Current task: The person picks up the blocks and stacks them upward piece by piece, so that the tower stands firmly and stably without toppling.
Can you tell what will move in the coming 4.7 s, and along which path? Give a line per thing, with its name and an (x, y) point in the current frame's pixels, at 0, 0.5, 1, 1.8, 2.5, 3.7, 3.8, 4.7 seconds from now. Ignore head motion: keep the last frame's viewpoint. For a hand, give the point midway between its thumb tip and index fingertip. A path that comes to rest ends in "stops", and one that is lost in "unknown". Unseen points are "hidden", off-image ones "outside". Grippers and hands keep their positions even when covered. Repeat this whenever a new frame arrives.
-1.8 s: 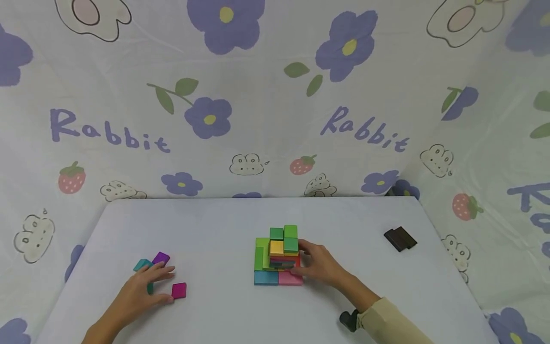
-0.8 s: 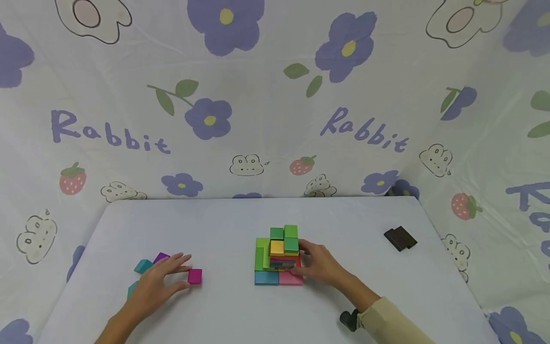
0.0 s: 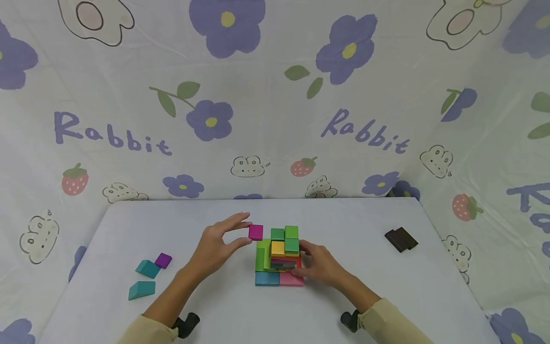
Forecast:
magenta cube block: (255, 232) (273, 229) (278, 231) stops
purple cube block: (163, 260) (163, 260) (163, 260) (163, 260) (163, 260) (168, 256) (172, 254) (239, 243)
left hand: (258, 223) (274, 219) (279, 220) (256, 218) (182, 238) (180, 245) (184, 243) (244, 233)

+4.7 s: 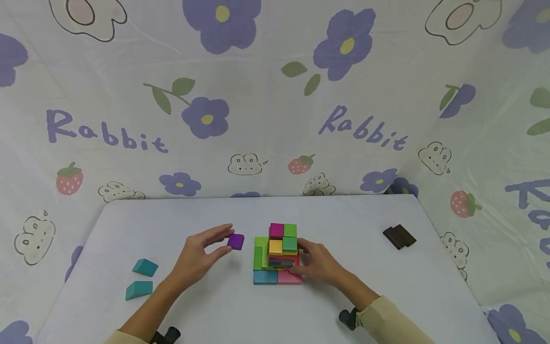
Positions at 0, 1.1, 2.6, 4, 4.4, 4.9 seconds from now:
purple cube block: (235, 242) (269, 245) (275, 243) stops
left hand: (242, 232) (272, 234) (277, 232) (277, 246) (278, 241) (279, 239)
right hand: (292, 247) (292, 247) (292, 247) (319, 240) (371, 230) (393, 233)

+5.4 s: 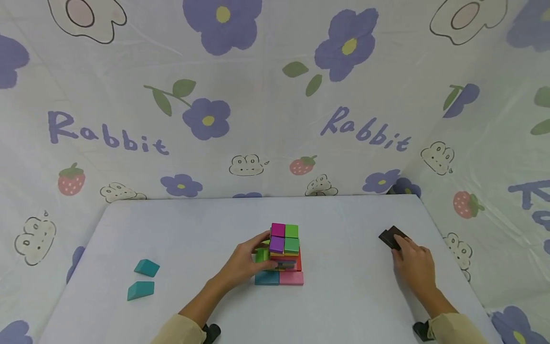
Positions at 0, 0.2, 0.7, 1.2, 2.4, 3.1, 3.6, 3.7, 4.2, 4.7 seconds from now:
dark brown flat block: (389, 240) (388, 240) (381, 244) (358, 234) (288, 228) stops
right hand: (389, 236) (388, 237) (382, 239) (363, 230) (301, 223) (315, 218) (375, 219) (384, 222) (399, 230) (391, 229)

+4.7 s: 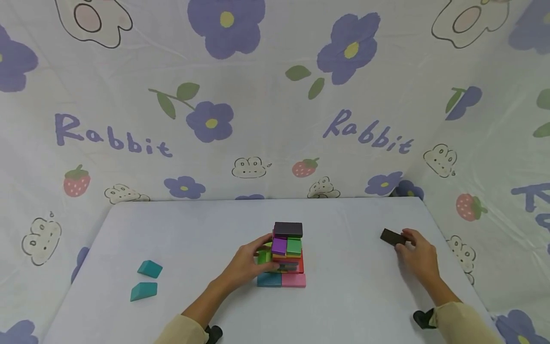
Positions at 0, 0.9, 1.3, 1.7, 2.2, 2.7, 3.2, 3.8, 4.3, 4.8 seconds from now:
dark brown flat block: (393, 238) (326, 221) (309, 229) (294, 239) (290, 242) stops
left hand: (282, 242) (282, 242) (282, 241) (282, 241) (282, 241) (282, 242) (256, 234) (204, 231) (179, 245) (170, 259)
right hand: (393, 231) (334, 220) (316, 226) (303, 235) (299, 237) (301, 235) (299, 245) (297, 240) stops

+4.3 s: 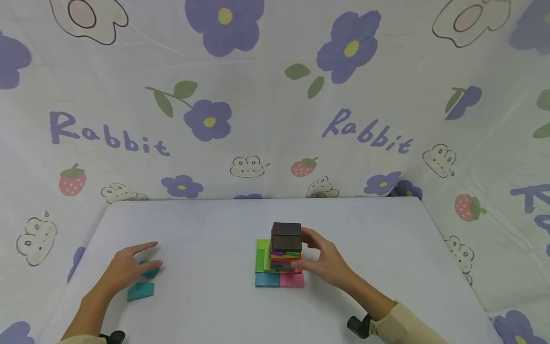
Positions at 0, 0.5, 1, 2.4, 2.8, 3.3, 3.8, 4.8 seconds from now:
teal triangular block: (151, 272) (147, 269) (146, 268) (270, 219) (281, 224) (287, 225) stops
left hand: (176, 245) (167, 259) (161, 259) (272, 215) (284, 219) (289, 220) (257, 218) (161, 264)

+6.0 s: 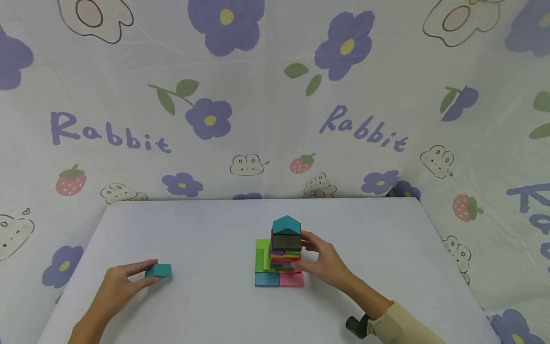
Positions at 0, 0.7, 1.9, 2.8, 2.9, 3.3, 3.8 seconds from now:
teal triangular block: (159, 271) (231, 244) (283, 244) (285, 242) (285, 242) (289, 245) (292, 248)
left hand: (175, 261) (237, 238) (286, 232) (284, 231) (283, 231) (287, 233) (291, 236)

